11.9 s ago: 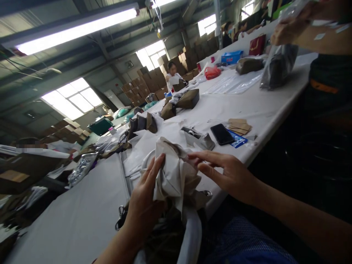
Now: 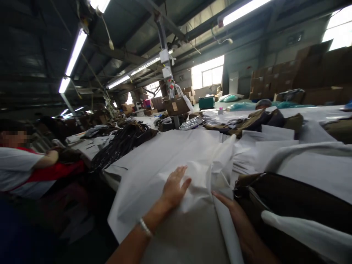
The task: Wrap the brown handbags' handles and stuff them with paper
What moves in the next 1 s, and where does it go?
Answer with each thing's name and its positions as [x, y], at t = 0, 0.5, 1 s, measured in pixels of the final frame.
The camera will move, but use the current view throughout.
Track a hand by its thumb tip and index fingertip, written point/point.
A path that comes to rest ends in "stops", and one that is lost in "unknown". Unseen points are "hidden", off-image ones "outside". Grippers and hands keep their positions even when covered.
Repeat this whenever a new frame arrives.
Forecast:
large white paper sheet: [173, 187] [196, 180] [184, 185]
left hand: [194, 183]/[196, 175] [172, 170]/[168, 162] [156, 168]/[151, 167]

